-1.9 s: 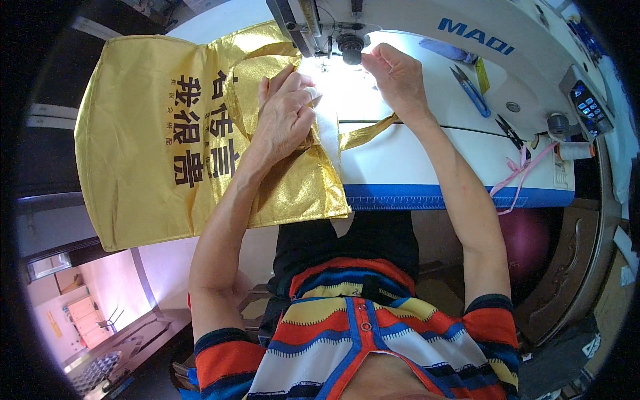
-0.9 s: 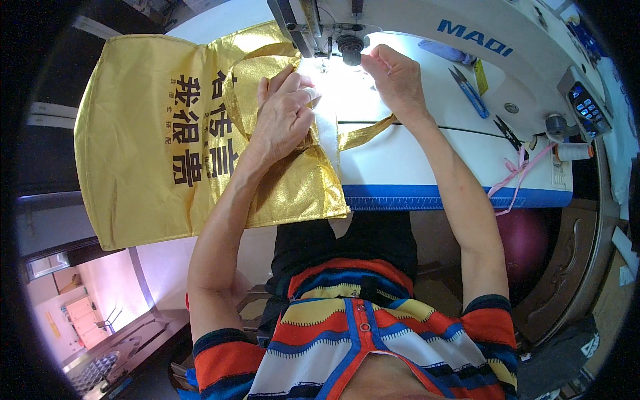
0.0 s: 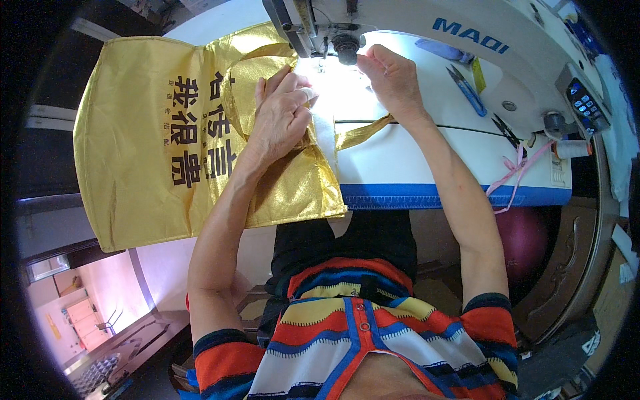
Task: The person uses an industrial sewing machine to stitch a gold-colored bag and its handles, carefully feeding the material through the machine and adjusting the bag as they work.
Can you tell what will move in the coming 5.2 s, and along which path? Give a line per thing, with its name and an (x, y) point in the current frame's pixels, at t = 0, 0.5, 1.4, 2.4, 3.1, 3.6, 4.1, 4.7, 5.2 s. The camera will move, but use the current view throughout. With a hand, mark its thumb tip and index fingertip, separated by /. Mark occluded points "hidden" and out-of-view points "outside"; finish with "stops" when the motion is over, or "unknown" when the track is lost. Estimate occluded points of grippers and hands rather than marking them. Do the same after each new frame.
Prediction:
left hand: (299, 108)/(313, 97) (299, 108)/(312, 97) (299, 106)/(313, 96) (291, 111)/(306, 94) (288, 106)/(299, 92) stops
right hand: (353, 61)/(363, 67) (351, 62)/(361, 68) (351, 61)/(359, 69) (334, 65)/(354, 73) (326, 63)/(343, 74) (331, 62)/(345, 71) (338, 71)/(348, 71) (338, 71)/(346, 71) (329, 68)/(346, 68)

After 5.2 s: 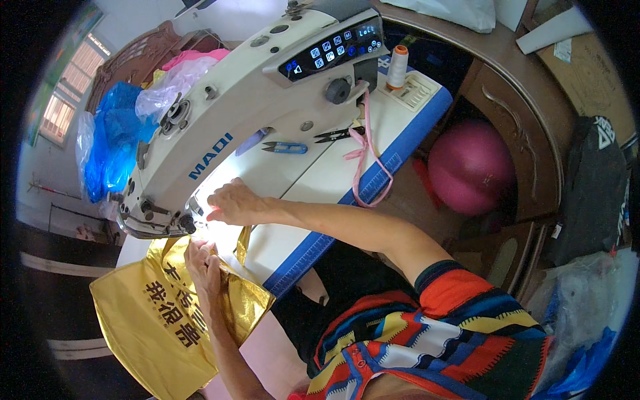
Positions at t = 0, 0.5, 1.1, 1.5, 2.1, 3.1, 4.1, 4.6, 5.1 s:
right hand: (210, 220)/(220, 209) (219, 215)/(222, 207) (251, 192)/(251, 187) (254, 191)/(255, 188) (218, 206)/(219, 190) (212, 207)/(217, 198) (202, 219)/(220, 209) stops

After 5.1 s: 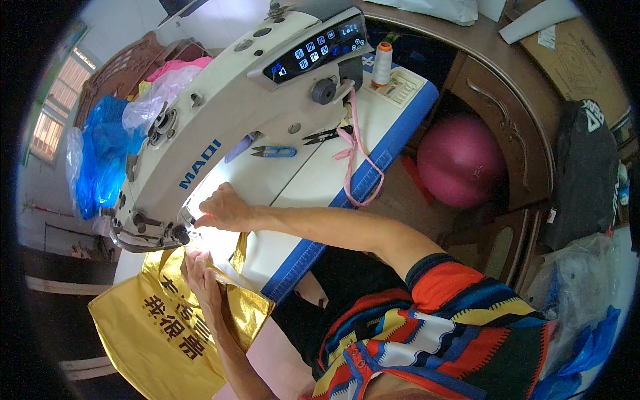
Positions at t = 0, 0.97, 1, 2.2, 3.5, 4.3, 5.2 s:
right hand: (197, 231)/(211, 219) (230, 232)/(231, 226) (231, 232)/(233, 226) (345, 103)/(348, 90) (362, 110)/(348, 99) (363, 111)/(350, 99) (362, 104)/(347, 89)

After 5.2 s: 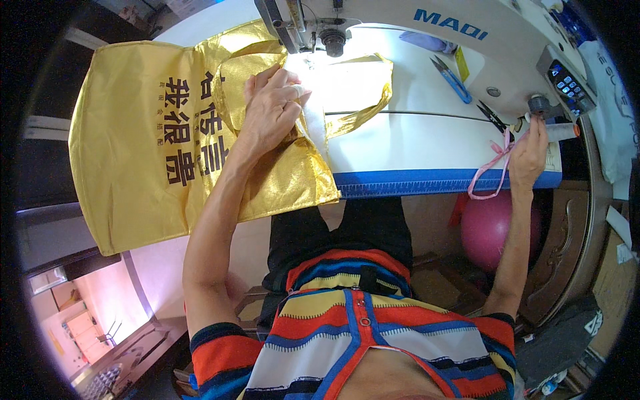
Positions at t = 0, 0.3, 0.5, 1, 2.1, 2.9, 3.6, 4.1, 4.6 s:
gold tote bag with handles: (203, 136) (202, 137) (203, 135) (205, 135) (201, 137) (202, 137) (205, 134) (195, 141) (189, 146)
left hand: (292, 104)/(305, 95) (292, 103)/(305, 96) (292, 101)/(304, 95) (300, 95)/(305, 95) (310, 93)/(305, 101) (298, 100)/(304, 90) (302, 97)/(307, 91) (279, 103)/(286, 90) (278, 101)/(280, 94)
right hand: (528, 134)/(534, 115) (530, 135)/(534, 115) (529, 134)/(534, 115) (531, 132)/(538, 114) (348, 70)/(351, 65) (328, 67)/(336, 64) (342, 78)/(342, 74) (612, 119)/(610, 111) (567, 73)/(571, 61)

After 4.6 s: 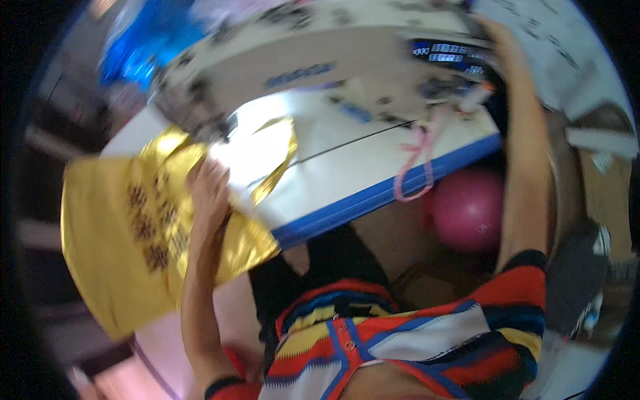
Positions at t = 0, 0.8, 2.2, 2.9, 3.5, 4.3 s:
gold tote bag with handles: (165, 230) (169, 221) stops
left hand: (224, 176)/(226, 169) (250, 164)/(242, 167) (248, 168)/(245, 167) (245, 177)/(248, 170) (246, 186)/(250, 169) (251, 181)/(254, 170)
right hand: (478, 39)/(478, 25) (513, 47)/(507, 46) (505, 38)/(500, 30) (514, 51)/(507, 44) (513, 59)/(507, 49) (518, 46)/(509, 44)

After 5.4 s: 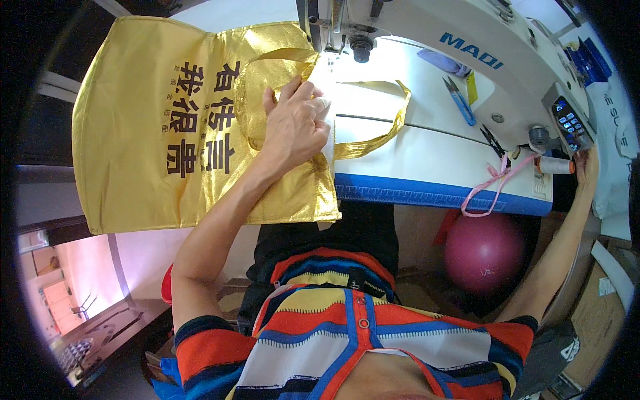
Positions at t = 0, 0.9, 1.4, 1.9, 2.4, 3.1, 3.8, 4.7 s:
right hand: (588, 139)/(584, 135) (351, 93)/(350, 84) (346, 94)/(351, 85) (346, 63)/(356, 62) (356, 63)/(357, 61) (357, 56)/(365, 68) (343, 85)/(350, 79) (339, 99)/(337, 89)

